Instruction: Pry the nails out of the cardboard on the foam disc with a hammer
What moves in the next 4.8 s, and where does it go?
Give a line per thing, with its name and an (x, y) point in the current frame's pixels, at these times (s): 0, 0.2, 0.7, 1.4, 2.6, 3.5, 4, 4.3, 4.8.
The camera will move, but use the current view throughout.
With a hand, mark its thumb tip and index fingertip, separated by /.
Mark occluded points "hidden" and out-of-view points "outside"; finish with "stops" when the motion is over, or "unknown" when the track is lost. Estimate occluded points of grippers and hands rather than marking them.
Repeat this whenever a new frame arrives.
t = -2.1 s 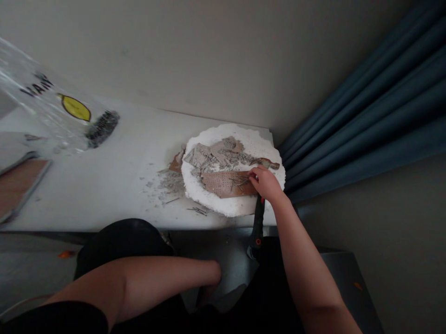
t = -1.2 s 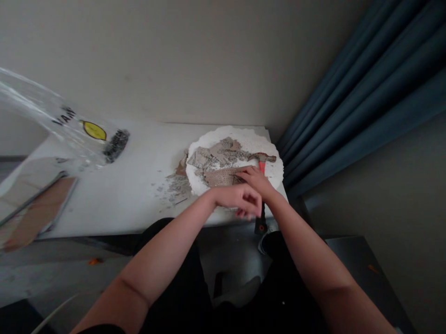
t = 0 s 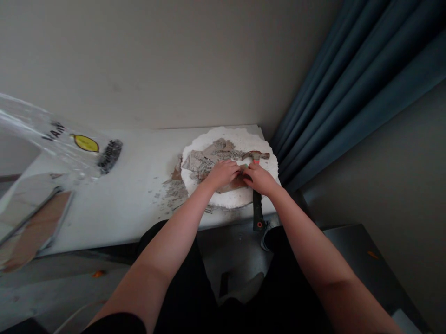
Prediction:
left hand: (238, 173)/(238, 173) (238, 173)/(238, 173) (232, 167)/(232, 168) (221, 164)/(223, 163) (221, 181)/(220, 184) (220, 181)/(218, 184) (220, 181)/(219, 184) stops
right hand: (245, 178)/(243, 178) (245, 176)/(243, 175) (242, 178)/(238, 175) (232, 183)/(227, 177) (251, 183)/(256, 181) (256, 181)/(260, 181) (256, 185)/(262, 183) (253, 202)/(261, 189) (261, 205)/(269, 183)

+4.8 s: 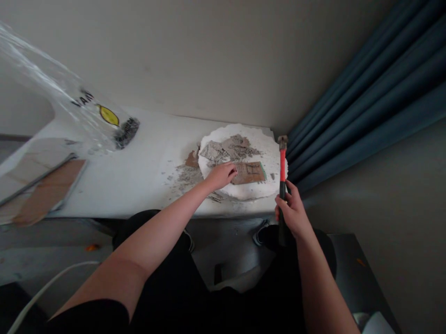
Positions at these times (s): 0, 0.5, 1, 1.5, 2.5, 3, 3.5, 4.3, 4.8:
claw hammer with red and black handle: (282, 186) (260, 200) (259, 203) (261, 202) (260, 203) (256, 207) (253, 210) (290, 192) (285, 194)
left hand: (236, 173)/(235, 175) (236, 174)/(234, 176) (236, 175)/(235, 177) (235, 176)/(233, 178) (237, 176)/(233, 177) (228, 174)/(233, 168) (226, 171)/(233, 166) (253, 171)/(251, 172) (248, 173)/(249, 173)
right hand: (276, 198)/(283, 180) (257, 211)/(258, 187) (258, 213)/(257, 189) (259, 215)/(258, 190) (258, 215)/(257, 192) (254, 217)/(253, 195) (252, 219)/(249, 198) (287, 200)/(291, 181) (282, 201)/(287, 182)

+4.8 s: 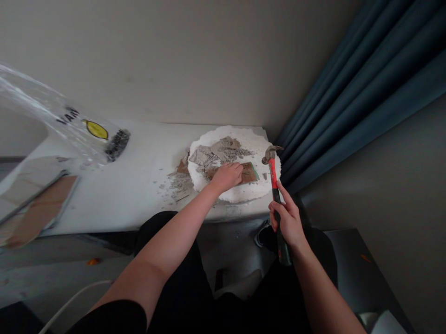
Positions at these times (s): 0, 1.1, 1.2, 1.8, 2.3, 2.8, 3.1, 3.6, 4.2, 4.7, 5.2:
claw hammer with red and black handle: (276, 194) (272, 193) (271, 193) (272, 193) (272, 194) (266, 198) (252, 205) (248, 208) (247, 209) (252, 208) (247, 210)
left hand: (239, 175)/(240, 175) (229, 175)/(228, 177) (229, 175)/(227, 178) (230, 175)/(226, 180) (230, 176)/(227, 180) (230, 176)/(226, 180) (231, 177)/(226, 182) (231, 176)/(227, 179) (231, 177)/(228, 180) (230, 178)/(226, 181) (230, 180)/(227, 182)
right hand: (272, 202)/(278, 181) (268, 202)/(273, 182) (268, 202)/(272, 182) (268, 202)/(272, 183) (268, 203)/(272, 182) (262, 210)/(265, 184) (248, 218)/(250, 191) (246, 220)/(246, 195) (246, 221)/(246, 196) (248, 220)/(250, 195) (246, 221)/(246, 198)

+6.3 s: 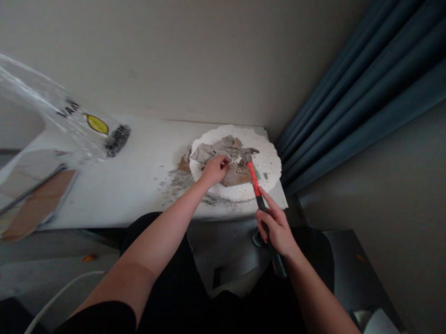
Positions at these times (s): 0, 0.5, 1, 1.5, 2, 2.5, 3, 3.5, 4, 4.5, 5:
claw hammer with red and black handle: (260, 200) (279, 194) (271, 195) (271, 196) (271, 197) (268, 198) (253, 205) (253, 205) (256, 204) (251, 208) (251, 207)
left hand: (225, 167)/(230, 164) (241, 173)/(241, 175) (236, 176)/(237, 177) (233, 173)/(228, 178) (234, 174)/(230, 178) (234, 175)/(230, 179) (233, 176)/(230, 179) (234, 176)/(229, 180) (234, 177)/(230, 181) (230, 182)/(230, 173) (224, 167)/(228, 162)
right hand: (258, 211)/(259, 189) (276, 202)/(279, 182) (269, 204)/(272, 182) (268, 205)/(271, 184) (268, 205)/(270, 184) (266, 207)/(268, 185) (251, 216)/(250, 192) (251, 217)/(251, 192) (252, 216)/(252, 192) (250, 217)/(249, 195) (249, 217)/(249, 195)

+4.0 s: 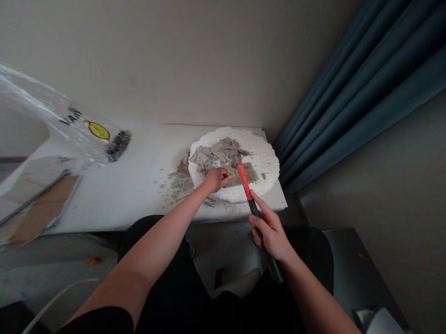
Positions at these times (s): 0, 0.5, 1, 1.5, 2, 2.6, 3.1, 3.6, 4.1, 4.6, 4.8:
claw hammer with red and black handle: (252, 204) (248, 209) (248, 208) (273, 196) (268, 197) (267, 197) (267, 197) (265, 198) (265, 198) (256, 202) (251, 205)
small metal nail: hidden hidden hidden hidden hidden (241, 167) (234, 169) (233, 168) (234, 169) stops
left hand: (232, 178)/(228, 182) (228, 183)/(228, 175) (222, 168)/(226, 164) (239, 170)/(234, 168) (235, 167)/(235, 167) (240, 172)/(241, 167) (233, 174)/(234, 168) (232, 174)/(233, 169) (232, 175)/(233, 169) (232, 176)/(231, 166) (232, 177)/(230, 166)
right hand: (248, 216)/(249, 192) (246, 218)/(246, 196) (246, 217)/(246, 196) (270, 203)/(273, 183) (267, 205)/(268, 185) (265, 204)/(267, 185) (265, 205)/(266, 185) (263, 205)/(265, 186) (263, 206)/(265, 186) (253, 213)/(253, 190) (250, 214)/(249, 191)

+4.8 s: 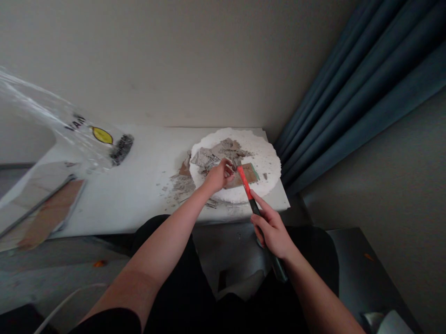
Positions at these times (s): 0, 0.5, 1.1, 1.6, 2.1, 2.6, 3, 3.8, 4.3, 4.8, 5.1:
claw hammer with red and black handle: (254, 205) (254, 204) (254, 204) (255, 205) (251, 208) (274, 195) (262, 206) (279, 194) (274, 196) stops
left hand: (234, 177)/(232, 166) (234, 177)/(231, 166) (234, 178)/(232, 167) (233, 181)/(233, 166) (225, 173)/(229, 161) (237, 169)/(238, 170) (224, 156)/(227, 152) (247, 170)/(247, 171) (238, 174)/(239, 171) (237, 174)/(236, 175) (237, 175)/(236, 176)
right hand: (252, 214)/(251, 191) (252, 215)/(251, 192) (253, 215)/(252, 193) (252, 216)/(251, 193) (249, 217)/(248, 196) (271, 204)/(274, 183) (261, 217)/(256, 193) (277, 201)/(279, 182) (272, 203)/(273, 184) stops

